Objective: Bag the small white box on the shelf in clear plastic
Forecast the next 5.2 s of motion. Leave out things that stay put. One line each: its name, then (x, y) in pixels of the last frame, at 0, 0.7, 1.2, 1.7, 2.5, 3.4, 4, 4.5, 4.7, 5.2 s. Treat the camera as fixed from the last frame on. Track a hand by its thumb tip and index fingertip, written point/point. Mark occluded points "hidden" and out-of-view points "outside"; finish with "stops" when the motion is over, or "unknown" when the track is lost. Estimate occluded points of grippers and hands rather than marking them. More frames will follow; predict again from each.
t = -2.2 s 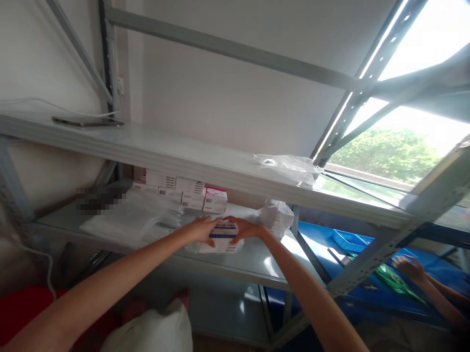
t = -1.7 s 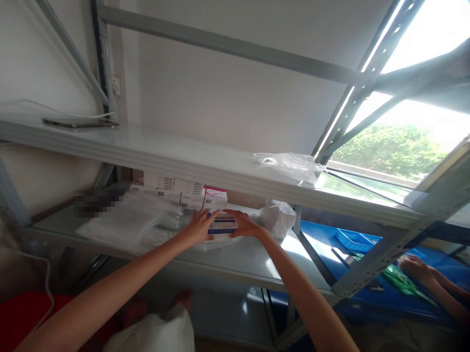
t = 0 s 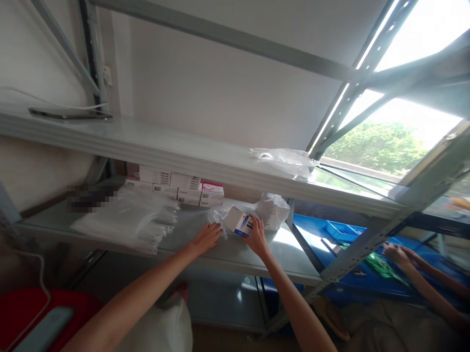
white box with blue stripe: (239, 223) (236, 222) (233, 226) (226, 223) (227, 208) (228, 231) (223, 237) (216, 236) (210, 239) (213, 249)
clear plastic bag: (224, 217) (227, 207) (237, 215) (240, 216) (256, 201) (236, 234) (233, 260) (229, 271) (230, 299) (218, 312)
left hand: (218, 241)/(222, 232) (210, 217)/(211, 212) (219, 224)/(216, 223) (214, 214)/(212, 218) (232, 225)/(227, 225) (211, 200)/(212, 196) (221, 256)/(230, 252) (229, 281)/(235, 285) (226, 276)/(232, 281) (192, 237)/(189, 235)
right hand: (245, 234)/(249, 216) (242, 234)/(246, 214) (240, 233)/(239, 215) (236, 233)/(229, 214) (232, 218)/(231, 201) (255, 228)/(251, 230) (222, 239)/(222, 223) (223, 243)/(215, 220) (220, 246)/(207, 227) (231, 241)/(228, 239)

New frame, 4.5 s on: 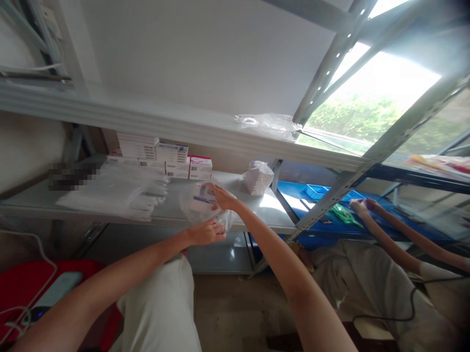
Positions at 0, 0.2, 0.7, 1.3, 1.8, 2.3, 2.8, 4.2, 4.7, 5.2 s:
white box with blue stripe: (205, 200) (199, 203) (201, 210) (205, 208) (207, 205) (204, 205) stops
left hand: (218, 235)/(223, 237) (215, 230)/(221, 234) (181, 200)/(178, 199) (182, 184)/(189, 175) (187, 172)/(188, 174) (195, 167)/(197, 167) (203, 177)/(200, 175) (209, 178)/(211, 182) (221, 184)/(225, 186) (219, 196)/(221, 178)
right hand: (212, 207)/(203, 187) (209, 209)/(196, 194) (218, 203)/(216, 202) (232, 184)/(228, 188) (234, 169)/(228, 171) (226, 172)/(227, 184) (215, 177)/(219, 184) (213, 186)/(213, 190) unknown

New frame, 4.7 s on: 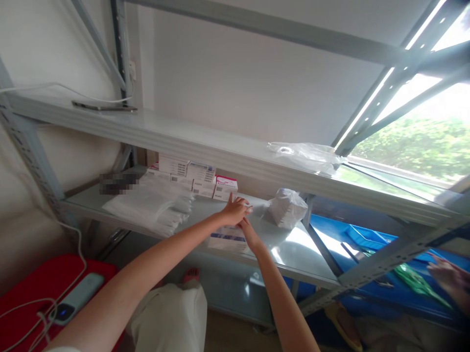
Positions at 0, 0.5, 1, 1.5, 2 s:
left hand: (249, 212)/(252, 215) (246, 225)/(249, 205) (231, 220)/(230, 221) (237, 214)/(235, 215) (221, 205)/(223, 210)

